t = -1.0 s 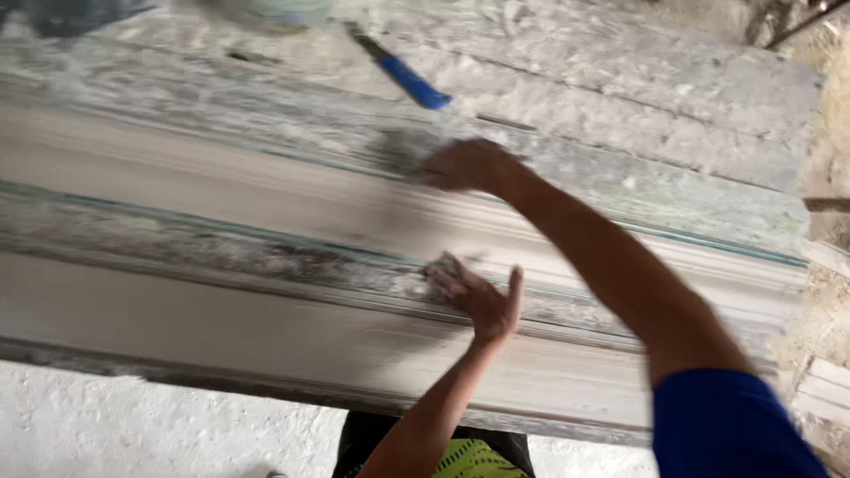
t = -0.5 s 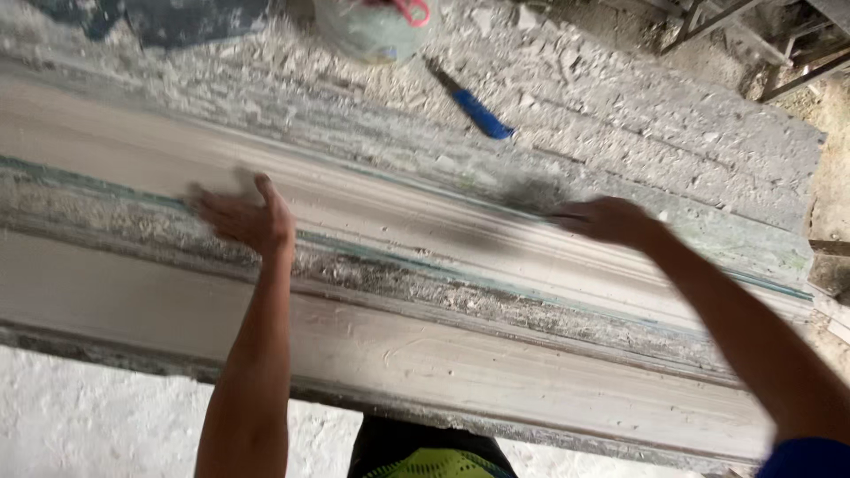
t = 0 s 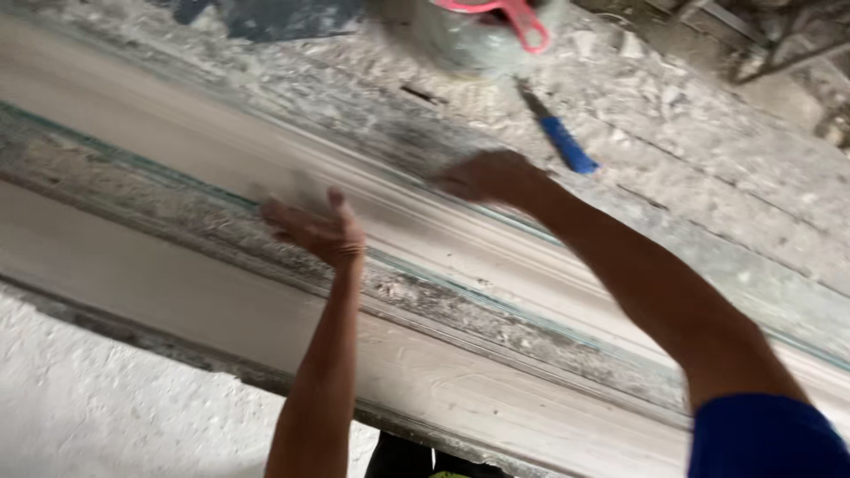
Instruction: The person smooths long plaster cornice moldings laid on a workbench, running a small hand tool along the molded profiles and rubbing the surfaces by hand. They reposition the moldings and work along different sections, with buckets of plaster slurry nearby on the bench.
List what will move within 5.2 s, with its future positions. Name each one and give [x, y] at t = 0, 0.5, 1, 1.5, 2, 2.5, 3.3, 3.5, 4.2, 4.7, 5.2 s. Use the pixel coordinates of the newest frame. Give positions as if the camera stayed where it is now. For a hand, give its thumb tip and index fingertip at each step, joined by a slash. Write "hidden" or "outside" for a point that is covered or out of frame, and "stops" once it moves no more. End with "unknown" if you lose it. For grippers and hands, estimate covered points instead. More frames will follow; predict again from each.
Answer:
small metal scraper tool: [445, 179] [532, 214] [317, 120] [436, 172] [145, 55] [322, 131] [181, 61] [45, 1] outside outside outside
left hand: [331, 187]/[263, 197] [334, 185]/[274, 191] [355, 224]/[315, 201] [68, 89]/[19, 103] [71, 76]/[13, 92] [82, 84]/[31, 101] [107, 92]/[68, 93] [98, 114]/[76, 104] outside outside outside
right hand: [438, 190]/[432, 178] [527, 227]/[518, 215] [326, 125]/[339, 120] [411, 176]/[418, 169] [151, 67]/[166, 67] [313, 139]/[321, 130] [168, 68]/[186, 65] [36, 5]/outside outside outside outside

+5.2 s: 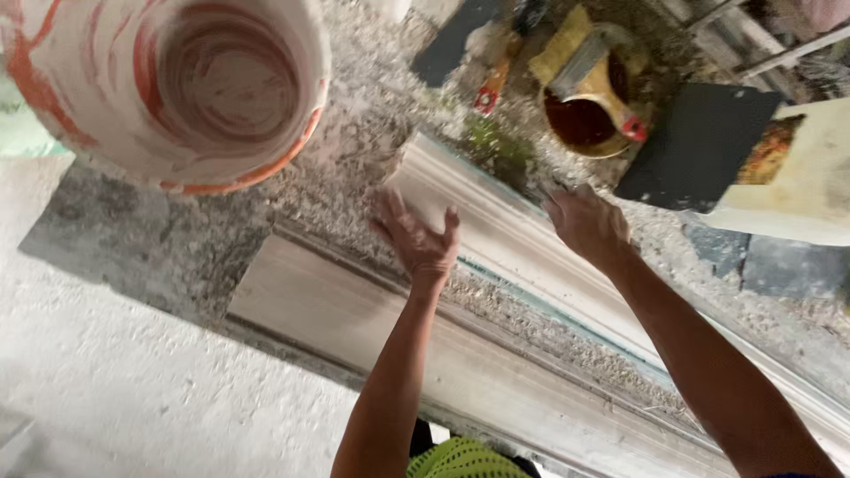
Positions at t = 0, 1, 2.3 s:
small metal scraper tool: [547, 193] [582, 198] outside
left hand: [453, 208]/[391, 190] [455, 213]/[390, 186] [273, 442]/[245, 421]
right hand: [539, 196]/[522, 166] [570, 215]/[576, 192] outside

